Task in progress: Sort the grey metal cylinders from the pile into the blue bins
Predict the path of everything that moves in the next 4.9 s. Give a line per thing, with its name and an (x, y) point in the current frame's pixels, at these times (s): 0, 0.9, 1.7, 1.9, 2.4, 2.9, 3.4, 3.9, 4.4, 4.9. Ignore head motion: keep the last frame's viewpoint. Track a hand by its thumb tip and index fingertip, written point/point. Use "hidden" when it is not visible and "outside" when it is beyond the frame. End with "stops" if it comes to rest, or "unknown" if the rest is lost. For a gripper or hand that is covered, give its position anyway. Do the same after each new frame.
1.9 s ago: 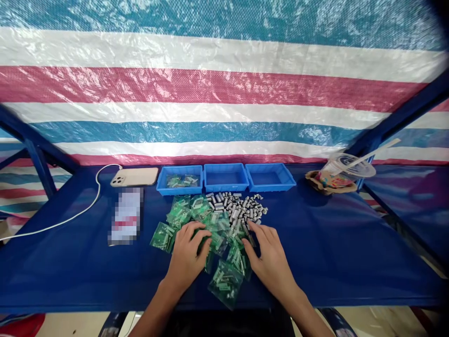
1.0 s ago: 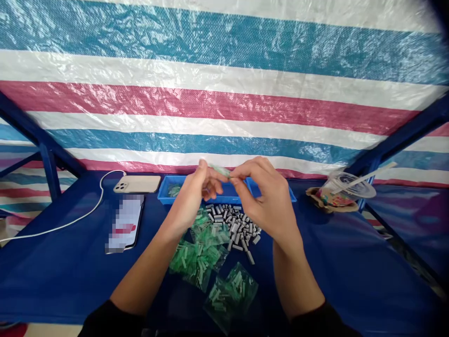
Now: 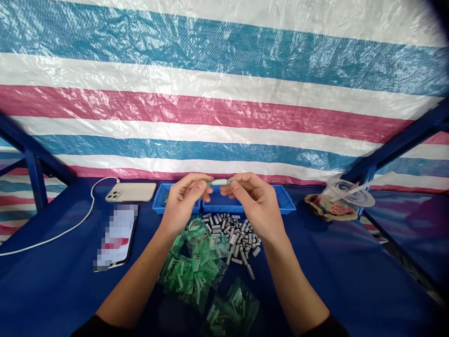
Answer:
small green bag of metal cylinders: (220, 183) (218, 184) (222, 182) (223, 180) (211, 179) (210, 193) (191, 197) (188, 199) stops
small green bag of metal cylinders: (222, 317) (222, 317) (222, 317) (222, 317) (222, 317) (222, 317) (222, 317) (222, 317) (220, 294) (219, 289)
left hand: (206, 181)/(213, 180) (208, 184)/(207, 184) (211, 188)/(218, 185) (215, 194)/(226, 196) (212, 186)/(217, 185) (199, 188)/(217, 188) (158, 222)/(163, 212) (173, 266)/(177, 258) (189, 260)/(194, 252) (205, 243)/(204, 234)
right hand: (231, 182)/(231, 182) (227, 183)/(230, 187) (228, 179)/(226, 183) (235, 175)/(227, 173) (221, 186)/(234, 168) (216, 187)/(214, 181) (200, 193)/(200, 190) (243, 292)/(239, 273) (223, 302)/(215, 282) (228, 296)/(218, 289)

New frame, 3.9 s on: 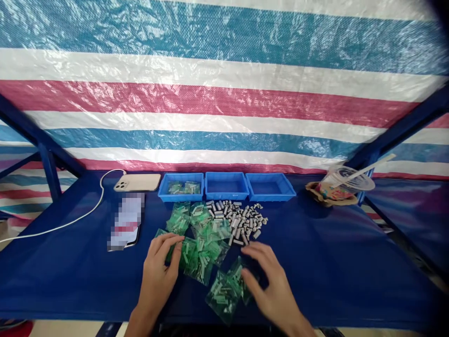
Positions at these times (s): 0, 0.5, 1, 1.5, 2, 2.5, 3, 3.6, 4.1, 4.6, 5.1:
small green bag of metal cylinders: (179, 221) (179, 221) (179, 221) (180, 217) (177, 212) (191, 212) (217, 174) (220, 151) (202, 157) (221, 158) (207, 163)
small green bag of metal cylinders: (223, 296) (224, 269) (223, 266) (225, 274) (224, 287) (247, 224) (237, 235) stops
small green bag of metal cylinders: (240, 278) hidden hidden hidden hidden (242, 215) (234, 211) stops
left hand: (180, 244)/(183, 238) (194, 239)/(198, 233) (209, 226)/(207, 218) (195, 218)/(194, 219) (164, 207)/(164, 209) (179, 210)/(181, 207) (209, 173)/(210, 172) (165, 137)/(177, 148) (195, 157)/(195, 163) (202, 158)/(210, 159) (201, 156)/(204, 159)
right hand: (244, 266)/(241, 251) (227, 276)/(218, 260) (231, 272)/(221, 265) (230, 264)/(224, 262) (233, 316)/(222, 278) (244, 225)/(247, 222) (222, 183)/(221, 188) (223, 152)/(226, 160) (217, 164)/(214, 152) (221, 159)/(229, 142) (221, 162)/(209, 165)

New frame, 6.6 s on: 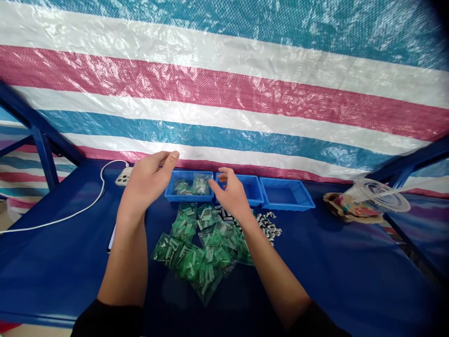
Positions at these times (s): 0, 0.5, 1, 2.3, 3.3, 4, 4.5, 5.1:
small green bag of metal cylinders: hidden hidden hidden (238, 286) (261, 168) (243, 170) (242, 165) (229, 158)
left hand: (183, 157)/(184, 163) (213, 178)/(215, 172) (223, 191)/(225, 182) (200, 234)/(197, 236) (243, 171)/(250, 178) (228, 180)/(240, 183) (233, 170)/(222, 176) (220, 167)/(223, 160)
right hand: (212, 181)/(217, 170) (248, 217)/(246, 203) (232, 253)/(232, 240) (264, 290)/(255, 281) (274, 180)/(267, 170) (256, 173)/(243, 167) (252, 171)/(251, 162) (238, 176)/(230, 172)

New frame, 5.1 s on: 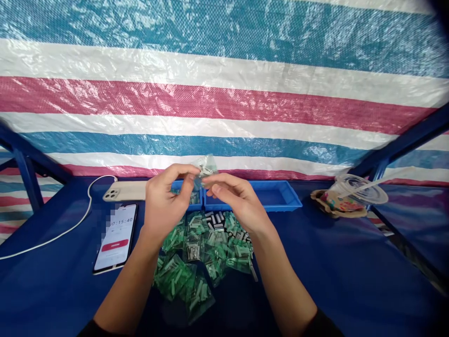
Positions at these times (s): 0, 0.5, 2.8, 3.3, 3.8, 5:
small green bag of metal cylinders: (206, 168) (217, 167) (187, 202) hidden hidden hidden
small green bag of metal cylinders: (192, 250) (192, 250) (191, 253) (215, 169) (231, 181) (234, 180)
left hand: (195, 178)/(198, 172) (201, 181)/(214, 180) unknown
right hand: (211, 186)/(204, 182) (220, 176)/(215, 171) (191, 252)/(176, 236) (221, 197)/(210, 201) (242, 180)/(240, 179) (226, 186)/(231, 174)

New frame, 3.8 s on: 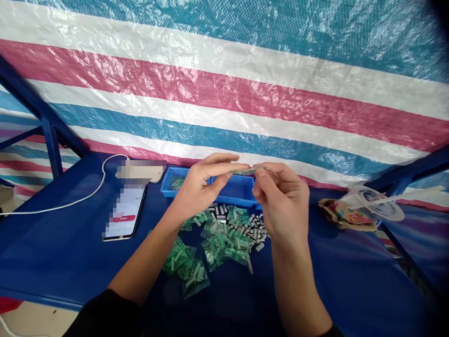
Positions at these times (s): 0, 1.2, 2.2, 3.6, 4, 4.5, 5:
small green bag of metal cylinders: (243, 172) (245, 172) (238, 173) (196, 183) stops
small green bag of metal cylinders: hidden hidden hidden (162, 248) (162, 248) (164, 244) (168, 234)
left hand: (233, 174)/(251, 170) (232, 169)/(242, 171) (234, 176)/(227, 176) (164, 252)/(165, 231) (161, 227)/(163, 219) (169, 225)/(169, 221) (180, 230)/(170, 230)
right hand: (257, 170)/(255, 170) (239, 176)/(245, 164) (228, 185)/(257, 148) (211, 211)/(208, 193) (177, 300)/(169, 273) (193, 280)/(183, 267) (191, 279)/(184, 263)

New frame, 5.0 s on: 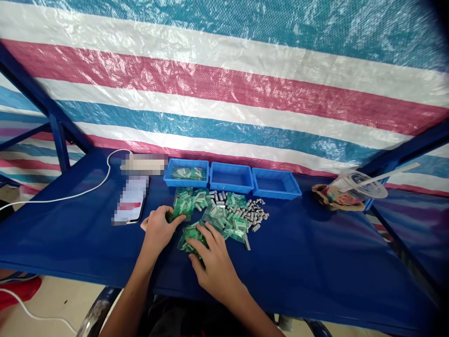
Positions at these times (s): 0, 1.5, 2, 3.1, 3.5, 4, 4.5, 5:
small green bag of metal cylinders: (172, 217) (221, 145) (219, 144) (217, 152) (234, 151) (202, 157) (190, 171) (190, 171)
left hand: (183, 214)/(174, 215) (220, 150)/(217, 154) (216, 147)/(217, 142) (218, 151)/(227, 145) (229, 168)/(236, 150) (201, 147)/(200, 157) (193, 240)/(196, 216) (180, 212)/(186, 211)
right hand: (195, 253)/(188, 240) (226, 161)/(219, 161) (229, 153)/(236, 146) (234, 158)/(222, 153) (240, 150)/(233, 142) (235, 169)/(221, 152) (283, 241)/(280, 238) (272, 214)/(269, 212)

